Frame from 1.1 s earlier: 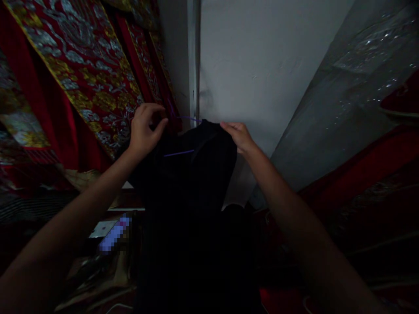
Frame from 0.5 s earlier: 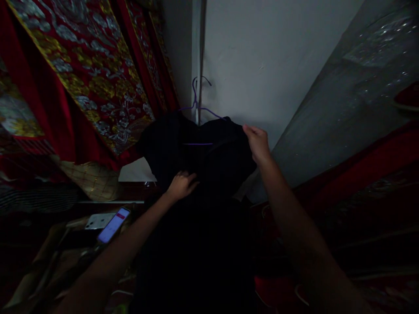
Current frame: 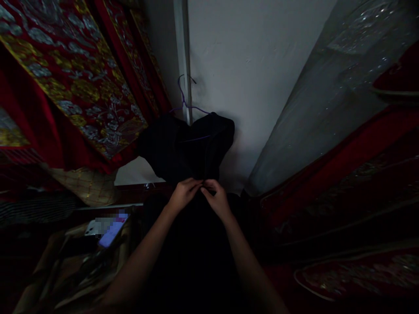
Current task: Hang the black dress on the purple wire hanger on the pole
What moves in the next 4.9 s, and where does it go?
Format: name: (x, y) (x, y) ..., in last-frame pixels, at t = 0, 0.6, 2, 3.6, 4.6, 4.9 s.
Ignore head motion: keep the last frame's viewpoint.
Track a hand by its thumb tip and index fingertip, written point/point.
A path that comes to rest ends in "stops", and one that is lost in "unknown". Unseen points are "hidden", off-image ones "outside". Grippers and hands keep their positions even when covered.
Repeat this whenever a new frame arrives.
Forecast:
black dress: (193, 173) (199, 173) (193, 169) (195, 174) (195, 208) (187, 194)
left hand: (201, 187)/(204, 184) (192, 153)/(192, 154) (183, 136)/(184, 138) (186, 118)/(180, 110) (197, 170)/(195, 180) (194, 175)/(195, 175)
right hand: (201, 190)/(202, 186) (200, 189)/(203, 193) (188, 128)/(186, 128) (233, 155)/(233, 154) (185, 195)/(188, 189) (202, 172)/(204, 161)

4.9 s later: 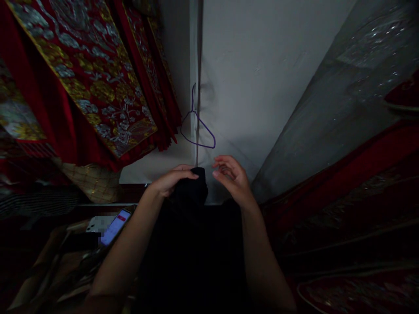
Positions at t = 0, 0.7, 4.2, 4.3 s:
black dress: (193, 196) (183, 186) (195, 175) (199, 171)
purple wire hanger: (196, 126) (196, 126) (212, 117) (211, 107)
left hand: (201, 178)/(202, 177) (153, 145)/(151, 144) unknown
right hand: (210, 175)/(211, 164) (205, 159)/(203, 161) (232, 145)/(241, 125) (232, 135)/(243, 116)

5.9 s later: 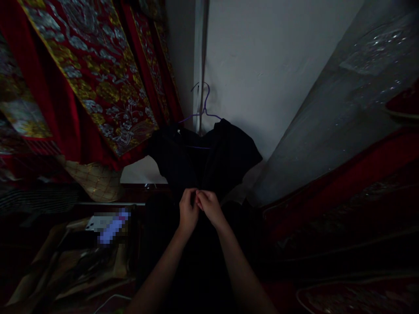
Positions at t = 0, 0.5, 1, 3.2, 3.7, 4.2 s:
black dress: (199, 177) (195, 177) (199, 180) (194, 180) (193, 207) (204, 183)
left hand: (196, 197)/(198, 192) (200, 201)/(202, 198) (197, 202)/(197, 195) (150, 170)/(152, 171) (195, 171)/(197, 170) (188, 182)/(182, 186)
right hand: (196, 189)/(197, 200) (200, 162)/(201, 175) unknown

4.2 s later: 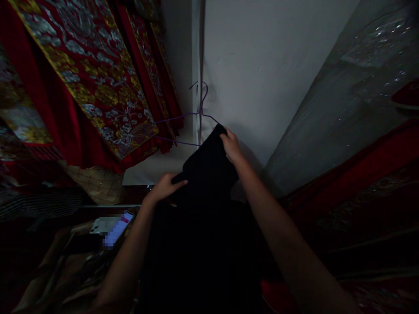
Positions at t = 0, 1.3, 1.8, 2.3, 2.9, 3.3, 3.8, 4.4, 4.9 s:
black dress: (206, 183) (192, 183) (212, 177) (208, 176) (211, 175) (175, 196) (193, 168) (204, 175) (198, 176)
purple wire hanger: (196, 125) (196, 125) (203, 118) (202, 118) (187, 113) (174, 158) (190, 107) (199, 119) (199, 119)
left hand: (190, 183)/(184, 187) (180, 129)/(186, 124) (173, 123)/(173, 125) (162, 131)/(163, 132) (181, 111)/(194, 115) (181, 170)/(182, 172) (165, 131)/(166, 126) (197, 187)/(195, 190) (197, 195)/(190, 179)
right hand: (217, 134)/(212, 136) (217, 152)/(212, 152) unknown

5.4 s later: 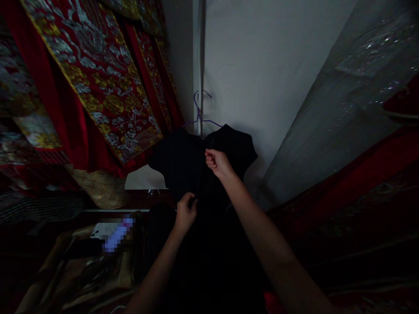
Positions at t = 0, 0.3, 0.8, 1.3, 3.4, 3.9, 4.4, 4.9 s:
black dress: (198, 181) (198, 179) (198, 181) (197, 178) (198, 189) stops
purple wire hanger: (200, 125) (200, 125) (200, 125) (200, 125) (200, 125) (200, 125) (200, 125) (207, 134)
left hand: (195, 199)/(196, 199) (195, 192)/(197, 188) (192, 127)/(191, 130) (159, 178)/(160, 183) (169, 171)/(165, 171) (164, 177)/(160, 177) (165, 169)/(160, 170) (175, 140)/(182, 131)
right hand: (203, 148)/(207, 155) (200, 134)/(200, 141) (199, 152)/(201, 161) (202, 181)/(202, 191) (223, 147)/(230, 155) (221, 150)/(228, 158) (221, 150)/(226, 158) (234, 145)/(228, 141)

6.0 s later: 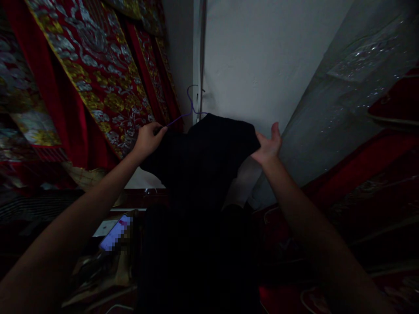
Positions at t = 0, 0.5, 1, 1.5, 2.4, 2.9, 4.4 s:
black dress: (200, 174) (185, 190) (191, 177) (197, 180) (197, 183) (197, 179) (192, 182)
purple wire hanger: (191, 119) (174, 143) (211, 128) (201, 129) stops
left hand: (167, 128)/(165, 131) (191, 132)/(193, 141) (173, 147)/(184, 149) (185, 186)/(180, 180) (194, 198)/(194, 191) (196, 196)/(198, 195) (151, 174)/(153, 175)
right hand: (274, 122)/(238, 133) (202, 177)/(198, 152) (228, 155)/(240, 134) (220, 156)/(228, 139) (194, 191)/(196, 201) (198, 186)/(197, 192) (198, 183)/(198, 188)

